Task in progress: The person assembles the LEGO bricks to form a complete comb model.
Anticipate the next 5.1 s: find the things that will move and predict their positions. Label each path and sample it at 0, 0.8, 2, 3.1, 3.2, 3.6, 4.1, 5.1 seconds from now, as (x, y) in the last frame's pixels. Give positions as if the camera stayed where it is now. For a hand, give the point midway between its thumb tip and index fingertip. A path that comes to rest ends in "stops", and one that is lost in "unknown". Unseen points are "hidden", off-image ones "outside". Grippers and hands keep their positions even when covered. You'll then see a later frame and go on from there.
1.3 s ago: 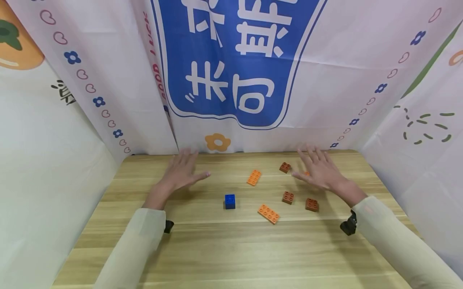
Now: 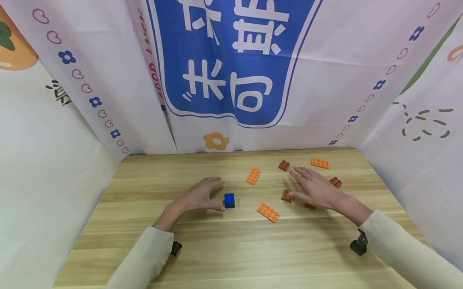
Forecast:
brown square brick: (287, 196) (288, 195) (279, 190) (248, 189) (246, 190) (240, 191) (234, 193) (230, 194)
right hand: (283, 181) (280, 195) (271, 190) (242, 190) (240, 190) (234, 192) (228, 194) (225, 196)

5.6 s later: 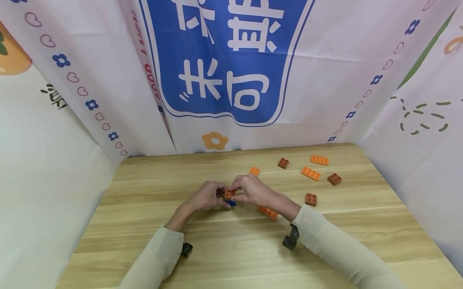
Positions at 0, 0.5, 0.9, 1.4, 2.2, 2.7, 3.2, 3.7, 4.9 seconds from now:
orange flat plate: (268, 212) (268, 212) (268, 212) (268, 212) (268, 212) (267, 209) (267, 207) (265, 205) (244, 194)
right hand: (224, 195) (223, 195) (226, 195) (238, 195) (257, 205) (257, 208) (257, 209) (255, 205) (235, 196)

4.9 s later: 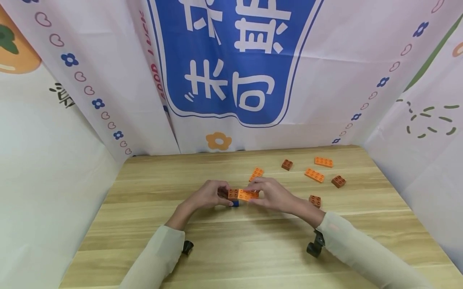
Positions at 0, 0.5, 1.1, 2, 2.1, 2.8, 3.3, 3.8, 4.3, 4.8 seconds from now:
orange flat plate: (248, 195) (241, 193) stops
right hand: (239, 196) (233, 195) (229, 193) (229, 193) (229, 193) (229, 192) (233, 192) (247, 193) (267, 196) (284, 200)

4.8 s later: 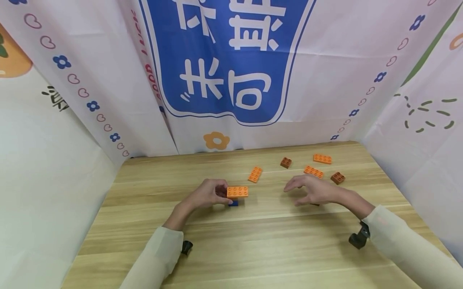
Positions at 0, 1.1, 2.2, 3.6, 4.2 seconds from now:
brown square brick: (315, 199) (315, 199) (310, 200) (282, 193) (271, 193)
right hand: (283, 198) (305, 202) (301, 201) (274, 194) (263, 195)

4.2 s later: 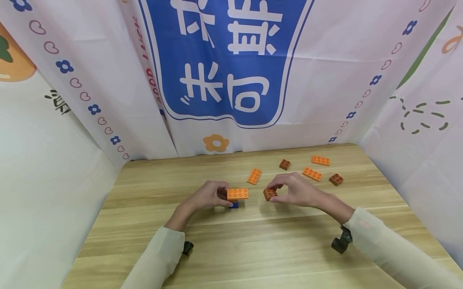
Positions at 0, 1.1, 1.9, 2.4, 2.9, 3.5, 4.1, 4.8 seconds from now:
brown square brick: (270, 193) (250, 191) (239, 189) (234, 188) stops
right hand: (262, 196) (241, 192) (230, 192) (226, 190) stops

